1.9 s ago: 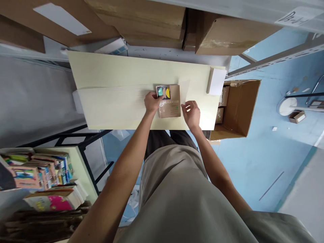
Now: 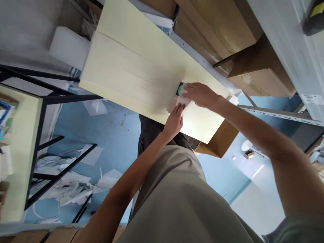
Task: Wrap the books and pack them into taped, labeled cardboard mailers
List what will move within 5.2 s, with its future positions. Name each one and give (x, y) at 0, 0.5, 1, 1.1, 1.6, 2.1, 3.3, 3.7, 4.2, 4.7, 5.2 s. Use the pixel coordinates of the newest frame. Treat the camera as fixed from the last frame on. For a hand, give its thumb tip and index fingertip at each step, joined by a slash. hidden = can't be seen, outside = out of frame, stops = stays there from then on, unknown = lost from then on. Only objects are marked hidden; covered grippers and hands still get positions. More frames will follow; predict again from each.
small stack of books: (180, 98) (164, 93) (162, 90) (164, 91) (158, 87) (186, 98) (187, 105) stops
white foam wrapping sheet: (134, 78) (129, 77) (133, 82) (130, 83) (119, 77) (138, 79) (139, 87) (139, 87) (139, 87) (139, 87) (139, 80)
yellow and black utility knife: hidden hidden (313, 16) (313, 16) (313, 16) (313, 16) (313, 16) outside (243, 71) (184, 106) (176, 94)
left hand: (182, 114)/(185, 104) (158, 102)/(162, 108) (149, 98)/(148, 102) (148, 94)/(148, 92) (152, 83)/(150, 84) (172, 91)/(168, 88) (209, 84)/(209, 72) (281, 36)/(293, 7) (190, 89)/(191, 84) (172, 97)/(177, 95) (168, 94)/(178, 90)
right hand: (182, 91)/(184, 90) (163, 69)/(173, 70) (167, 88)/(173, 79) (171, 95)/(176, 89) (158, 91)/(165, 94) (188, 99)/(190, 104) (266, 82)/(256, 78) outside (239, 83)/(240, 78) (183, 106)/(188, 102) (175, 96)/(179, 91)

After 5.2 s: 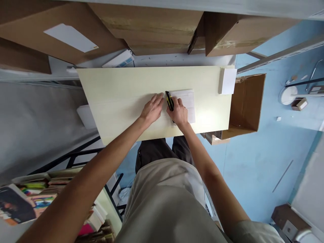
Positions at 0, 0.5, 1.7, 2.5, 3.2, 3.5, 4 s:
small stack of books: (184, 105) (184, 105) (184, 105) (184, 105) (183, 108) (171, 104) (169, 107)
white foam wrapping sheet: (134, 115) (132, 116) (143, 118) hidden hidden hidden hidden
yellow and black utility knife: (170, 103) (170, 104) (195, 121) hidden outside stops
left hand: (163, 109)/(168, 99) (162, 110)/(168, 98) (172, 111)/(167, 96) (189, 68)/(180, 20) (182, 123)/(178, 115) (168, 112)/(165, 106) (146, 151)/(148, 116)
right hand: (169, 107)/(170, 99) (172, 110)/(170, 103) (197, 126)/(197, 120) unknown

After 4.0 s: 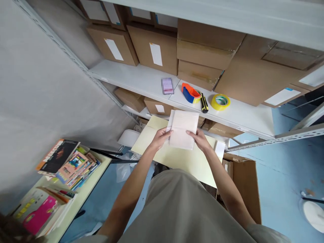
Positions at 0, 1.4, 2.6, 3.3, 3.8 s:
small stack of books: (183, 130) (161, 126) (151, 127) (155, 127) (155, 127)
left hand: (175, 131)/(176, 130) (156, 131)/(156, 132) (147, 125)/(147, 127) (143, 128)/(146, 126) (103, 161)/(98, 174)
right hand: (187, 131)/(187, 129) (176, 121)/(178, 120) (151, 123)/(156, 127) (156, 126)/(159, 128) (133, 142)/(135, 141)

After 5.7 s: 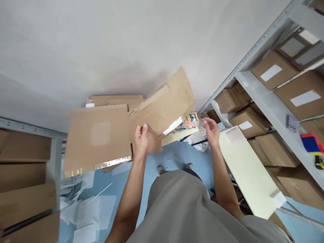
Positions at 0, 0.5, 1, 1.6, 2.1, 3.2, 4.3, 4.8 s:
small cardboard mailer box: hidden (236, 142) (261, 158) (268, 157) (266, 155) (268, 162) (262, 163) (263, 162)
right hand: (203, 121)/(203, 119) (250, 151)/(249, 148) (268, 170)/(264, 171) (270, 169)/(266, 171) (276, 166)/(264, 167) (277, 180)/(274, 175) (275, 172)/(270, 174) (276, 171)/(261, 167)

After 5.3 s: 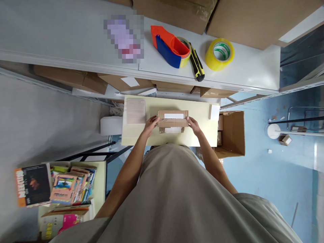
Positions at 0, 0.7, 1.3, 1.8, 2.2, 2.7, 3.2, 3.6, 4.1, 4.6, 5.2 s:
orange and blue tape dispenser: (171, 48) (171, 48) (168, 45) (166, 110) (163, 125) (159, 131) (155, 137) (165, 125) (166, 111) (167, 113) (164, 116)
left hand: (160, 117)/(158, 117) (164, 94)/(162, 89) (160, 77)/(161, 64) (160, 126)/(159, 124) (149, 128)/(147, 117) (141, 136)/(143, 129) (146, 126)/(148, 129) (148, 116)/(150, 122) (155, 112)/(155, 117) (162, 116)/(159, 118) (165, 117)/(163, 110)
right hand: (187, 117)/(184, 117) (187, 88)/(188, 80) (164, 57)/(168, 51) (161, 122)/(167, 116) (162, 136)/(168, 130) (163, 140)/(167, 133) (153, 141)/(164, 140) (156, 129)/(173, 127) (159, 114)/(171, 114) (160, 116)/(174, 114) (157, 119)/(170, 117)

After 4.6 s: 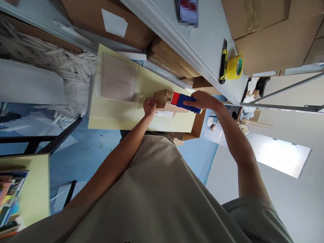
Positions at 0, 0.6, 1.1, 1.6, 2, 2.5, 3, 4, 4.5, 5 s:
small cardboard mailer box: (166, 103) (172, 110) (171, 110) (176, 111) (178, 119) (180, 120) (183, 120) (183, 122) (176, 119) (175, 118)
orange and blue tape dispenser: (186, 103) (180, 105) (187, 107) (187, 104) (192, 112) (190, 121) (188, 128) (190, 136) (185, 120) (185, 120)
left hand: (158, 100)/(154, 101) (169, 103)/(165, 93) (166, 107)/(168, 100) (165, 107)/(166, 100) (167, 110)/(169, 102) (169, 112)/(175, 105) (171, 117)/(179, 108) (168, 115)/(173, 108) (171, 121)/(166, 108) (169, 120)/(166, 108)
right hand: (180, 104)/(193, 106) (175, 106)/(185, 107) (183, 108)/(192, 108) (178, 105)/(186, 100) (188, 113)/(193, 114) (187, 120)/(190, 125) (187, 128)/(188, 131) (189, 135)/(190, 137) (184, 122)/(185, 120) (183, 123)/(183, 123)

